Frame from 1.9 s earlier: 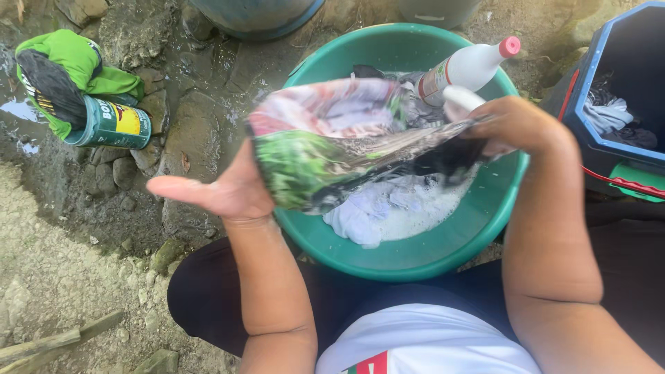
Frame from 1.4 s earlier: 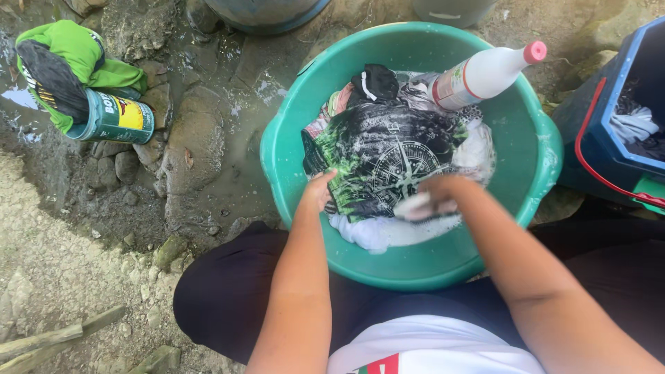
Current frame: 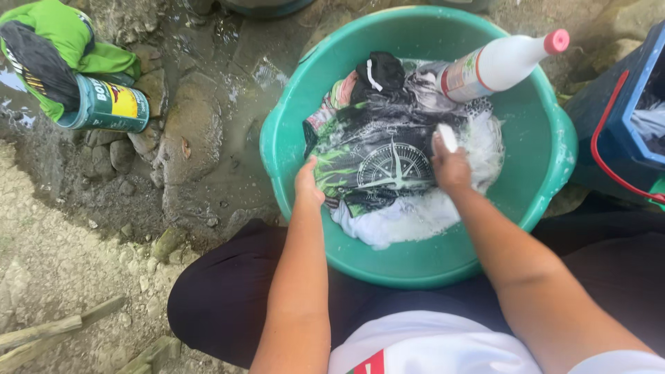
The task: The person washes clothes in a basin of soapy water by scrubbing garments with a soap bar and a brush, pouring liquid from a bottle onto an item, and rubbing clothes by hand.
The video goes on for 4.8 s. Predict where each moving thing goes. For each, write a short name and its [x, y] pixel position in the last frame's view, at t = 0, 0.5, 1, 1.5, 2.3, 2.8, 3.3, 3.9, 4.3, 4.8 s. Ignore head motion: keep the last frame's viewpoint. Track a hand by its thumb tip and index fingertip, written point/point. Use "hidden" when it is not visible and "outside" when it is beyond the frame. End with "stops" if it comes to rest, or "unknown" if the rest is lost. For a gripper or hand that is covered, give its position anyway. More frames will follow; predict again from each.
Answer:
black and green printed jersey: [376, 158] [379, 160] [382, 153] [395, 189] [373, 173] [367, 172] [353, 174] [348, 180] stops
white and pink scrub brush: [447, 139] [398, 142] [436, 132] [481, 103] [405, 147] [422, 146] [430, 142] [403, 142] [411, 173] [389, 144]
left hand: [315, 157]/[324, 156] [321, 155]/[328, 156] [352, 153]/[363, 149] [205, 234]/[351, 214] [304, 157]/[308, 155] [290, 159]/[294, 159] [257, 154]/[259, 165] [258, 156]/[263, 157] [262, 157]/[269, 160] [262, 157]/[269, 159]
right hand: [424, 144]/[431, 144] [390, 171]/[384, 148] [434, 167]/[428, 148] [498, 129]/[491, 127] [407, 164]/[394, 144] [408, 163]/[411, 157] [419, 168]/[412, 142] [390, 170]/[382, 154] [423, 186]/[420, 165] [391, 165]/[402, 135]

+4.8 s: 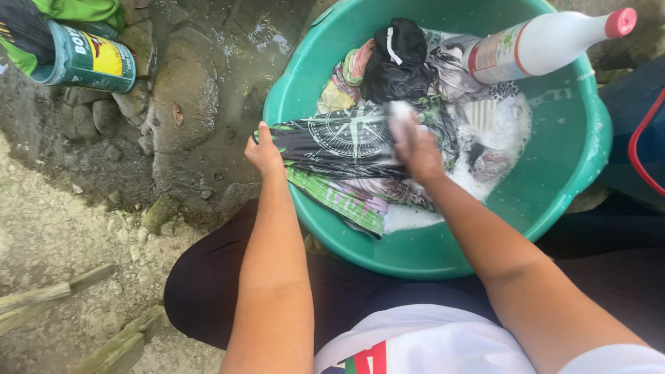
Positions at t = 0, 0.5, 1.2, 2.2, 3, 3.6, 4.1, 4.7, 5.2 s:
black and green printed jersey: [351, 154] [351, 152] [398, 157] [390, 134] [389, 132] [373, 144] [414, 111] [418, 97] [387, 112]
white and pink scrub brush: [402, 119] [407, 127] [450, 134] [525, 49] [336, 128] [459, 103] outside outside [375, 121]
left hand: [263, 124]/[270, 127] [260, 121]/[266, 124] [360, 105]/[392, 124] [282, 114]/[285, 111] [272, 117]/[272, 122] [289, 117]/[287, 125] [239, 89]/[256, 81] [302, 99]/[306, 90] [298, 120]/[298, 115]
right hand: [402, 143]/[417, 111] [407, 155]/[417, 122] [425, 179]/[441, 153] [495, 105]/[499, 77] [348, 151]/[346, 133] [437, 142]/[446, 134] [642, 42]/[651, 36] [612, 20]/outside [381, 155]/[366, 131]

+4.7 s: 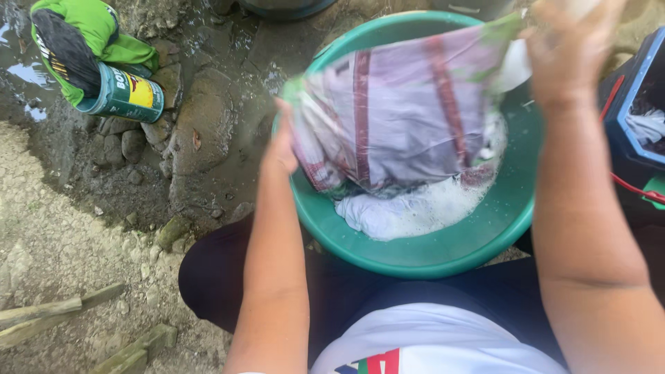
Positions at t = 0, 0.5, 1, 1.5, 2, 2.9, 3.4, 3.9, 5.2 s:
black and green printed jersey: [395, 114] [375, 136] [380, 135] [394, 132] [406, 145] [411, 182] [382, 176] [406, 188] [413, 150]
white and pink scrub brush: [580, 8] [364, 142] [371, 156] [429, 134] [507, 44] [427, 104] [419, 83] stops
left hand: [301, 119]/[305, 114] [298, 144]/[298, 141] [307, 138]/[310, 137] [339, 120]/[388, 140] [288, 122]/[335, 120] [396, 175]/[388, 172] [349, 144]/[378, 137] [399, 150]/[409, 153] [407, 139]/[423, 138]
right hand: [533, 50]/[556, 20] [371, 172]/[357, 151] [383, 180]/[373, 159] [421, 177]/[424, 149] [491, 100]/[499, 70] [418, 163]/[427, 121] [384, 195]/[388, 151] [420, 161]/[427, 151] [409, 149]/[416, 143]

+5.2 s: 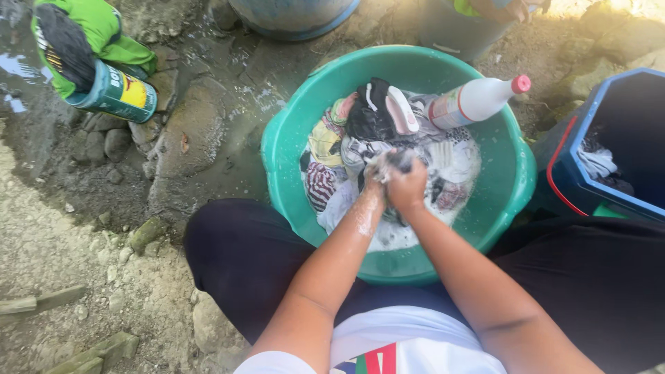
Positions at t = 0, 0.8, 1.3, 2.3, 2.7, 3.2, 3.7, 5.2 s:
black and green printed jersey: [395, 166] [348, 133] [381, 164] [390, 174] [411, 194] [480, 151] [491, 155] [410, 157]
left hand: [390, 156]/[403, 158] [341, 120]/[360, 111] [392, 158]/[399, 156] [412, 151]/[422, 150] [427, 155]/[428, 150] [389, 179]/[381, 165] [406, 188]/[395, 164] [396, 127]/[406, 121]
right hand: [393, 164]/[399, 160] [403, 165]/[430, 131] [398, 157]/[397, 154] [408, 159]/[399, 162] [421, 183]/[429, 147] [540, 142]/[538, 117] [552, 154]/[548, 122] [384, 198]/[382, 187]

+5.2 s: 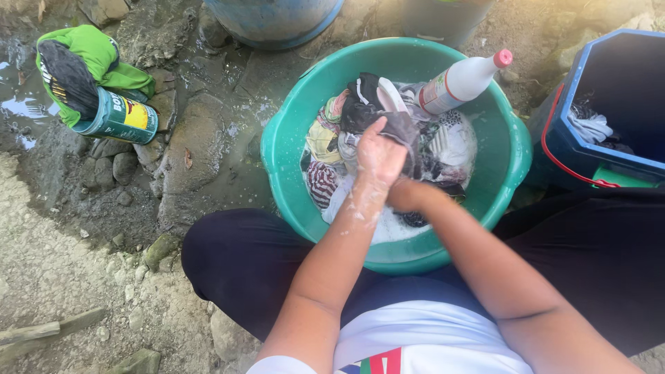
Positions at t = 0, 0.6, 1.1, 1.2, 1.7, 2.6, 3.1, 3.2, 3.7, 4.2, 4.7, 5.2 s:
black and green printed jersey: [400, 151] [382, 104] [399, 143] [404, 147] [427, 150] [394, 134] [380, 145] [394, 146] [408, 178] [411, 187] [409, 150] [419, 145]
left hand: [382, 122]/[392, 116] [339, 84]/[328, 73] [324, 155]/[311, 143] [328, 166]/[316, 154] [340, 169]/[338, 169] [371, 141]/[367, 133] [410, 173]/[378, 147] [401, 165]/[381, 144] [435, 179]/[418, 132] [402, 161]/[431, 149] [381, 141]/[391, 134] [371, 137]/[387, 133]
right hand: [380, 194]/[378, 183] [440, 141]/[449, 130] [488, 95]/[498, 98] [497, 83]/[504, 90] [608, 65]/[552, 70] [410, 144]/[407, 123] [380, 161]/[394, 129] [403, 159]/[416, 127] [447, 143]/[401, 160] [424, 168]/[400, 166] [454, 124]/[436, 120] [445, 120]/[444, 112]

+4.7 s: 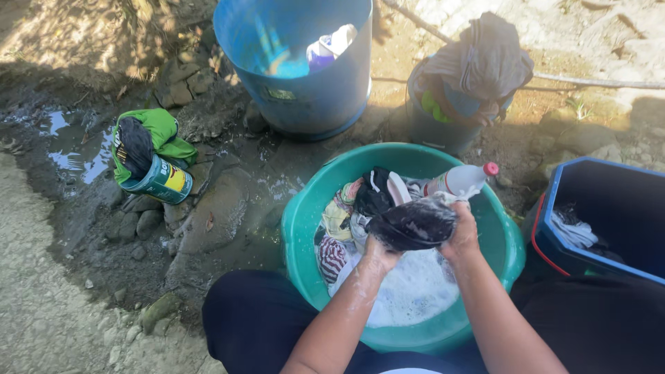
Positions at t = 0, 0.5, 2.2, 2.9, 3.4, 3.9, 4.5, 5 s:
black and green printed jersey: [414, 224] [423, 220] hidden [549, 227] stops
ridged white soap bar: hidden hidden [435, 230] [427, 233] [414, 264] hidden hidden hidden
pink and light green cloth: [349, 192] [349, 192] [349, 192] [349, 192] [343, 178] [349, 183] [410, 165] [410, 269]
left hand: [389, 214]/[397, 209] [381, 209]/[395, 207] [357, 237]/[356, 235] [365, 275]/[365, 274] [338, 216]/[338, 205] [341, 213]/[339, 207] [395, 198]/[403, 195] [390, 309]/[395, 295]

